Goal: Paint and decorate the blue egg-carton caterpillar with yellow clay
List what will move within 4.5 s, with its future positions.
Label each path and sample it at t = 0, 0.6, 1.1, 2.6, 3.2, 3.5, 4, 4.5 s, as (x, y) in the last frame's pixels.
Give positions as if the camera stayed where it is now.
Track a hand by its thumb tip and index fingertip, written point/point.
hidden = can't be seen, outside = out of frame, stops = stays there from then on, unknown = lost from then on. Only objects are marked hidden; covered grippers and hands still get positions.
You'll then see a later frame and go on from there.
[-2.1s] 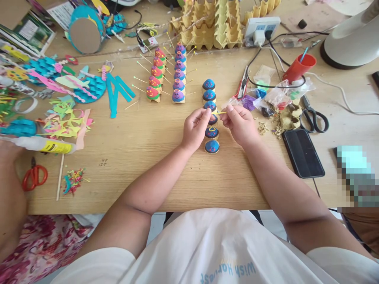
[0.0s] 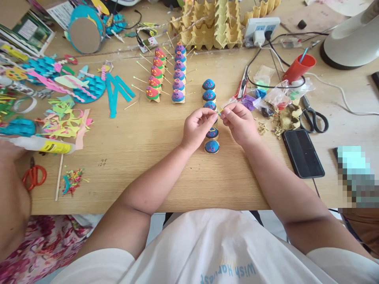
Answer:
left hand: (219, 114)/(216, 115) (218, 113)/(215, 115) (218, 113)/(215, 114) (220, 114)/(218, 117) (211, 108)/(214, 117) (216, 112)/(216, 113) (215, 110)/(213, 117) (206, 106)/(211, 114)
right hand: (225, 107)/(225, 115) (232, 99)/(234, 109) (225, 106)/(225, 108) (233, 98)/(227, 119) (223, 108)/(226, 115) (226, 105)/(228, 116) (232, 100)/(222, 118) (217, 114)/(221, 116)

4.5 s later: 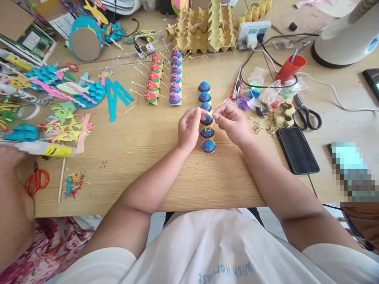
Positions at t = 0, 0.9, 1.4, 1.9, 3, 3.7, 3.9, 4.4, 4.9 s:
blue egg-carton caterpillar: (206, 115) (206, 115) (206, 116) (207, 112) (208, 106) stops
thin yellow clay strip: (208, 114) (209, 113) (201, 109) (203, 109) (212, 122) (213, 130) stops
left hand: (200, 107)/(206, 115) (204, 107)/(202, 112) (193, 100)/(194, 111) (193, 101)/(195, 111) (210, 113)/(209, 122) (210, 124)/(203, 132) (210, 124)/(204, 132) (209, 124)/(204, 132) (209, 115)/(202, 129)
right hand: (211, 114)/(216, 116) (213, 113)/(215, 117) (202, 135)/(206, 126) (205, 130)/(206, 124) (215, 120)/(218, 124) (215, 129)/(218, 131) (216, 129)/(218, 132) (216, 129)/(219, 131) (215, 124)/(219, 128)

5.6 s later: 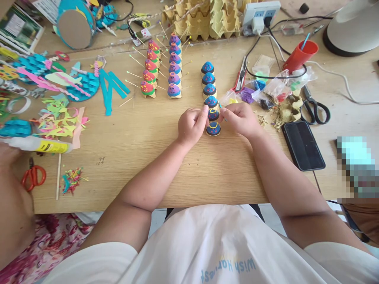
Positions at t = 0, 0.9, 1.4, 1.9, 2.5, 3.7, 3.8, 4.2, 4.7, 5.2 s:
left hand: (209, 103)/(206, 127) (209, 104)/(209, 124) (210, 104)/(209, 124) (209, 105)/(210, 124) (211, 105)/(211, 124) (209, 104)/(210, 124) (210, 105)/(210, 125) (212, 111)/(210, 127) (195, 98)/(204, 113) (186, 92)/(202, 112)
right hand: (216, 107)/(219, 123) (215, 108)/(217, 124) (214, 107)/(218, 122) (213, 109)/(217, 122) (209, 122)/(220, 118) (208, 122)/(223, 121) (208, 122)/(223, 121) (209, 119)/(223, 120) (215, 118)/(218, 113) (212, 139)/(210, 123)

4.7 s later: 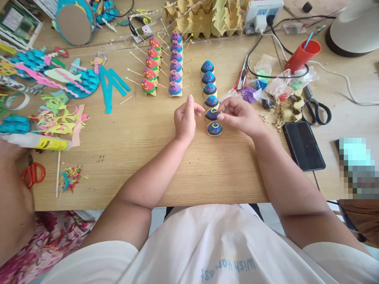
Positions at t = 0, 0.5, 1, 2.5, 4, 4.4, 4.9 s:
left hand: (196, 96)/(205, 112) (188, 90)/(203, 111) (188, 90)/(204, 111) (217, 109)/(214, 108) (217, 108)/(216, 108) (214, 106)/(216, 104) (212, 105)/(215, 105)
right hand: (216, 117)/(219, 112) (213, 138)/(211, 122) (211, 118)/(219, 116) (249, 74)/(219, 89) (224, 95)/(221, 118) (218, 103)/(220, 111) (224, 96)/(222, 113)

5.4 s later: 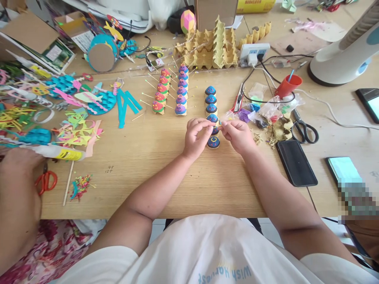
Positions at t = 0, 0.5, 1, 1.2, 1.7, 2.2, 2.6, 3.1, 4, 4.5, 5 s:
right hand: (221, 121)/(222, 132) (218, 126)/(218, 128) (221, 121)/(218, 133) (220, 122)/(221, 135) (223, 119)/(223, 137) (218, 125)/(217, 131) (219, 123)/(219, 133) (218, 125)/(217, 130) (219, 124)/(220, 130) (220, 122)/(219, 133) (216, 128)/(218, 130)

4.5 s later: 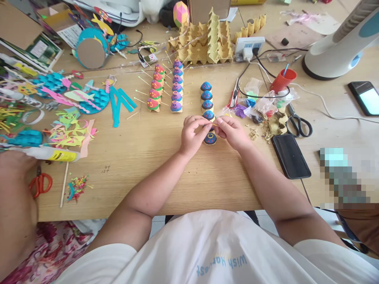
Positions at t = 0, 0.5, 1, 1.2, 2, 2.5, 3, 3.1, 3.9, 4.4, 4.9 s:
right hand: (216, 118)/(216, 129) (211, 124)/(214, 126) (216, 118)/(214, 130) (216, 118)/(214, 132) (211, 125)/(210, 128) (214, 121)/(218, 128) stops

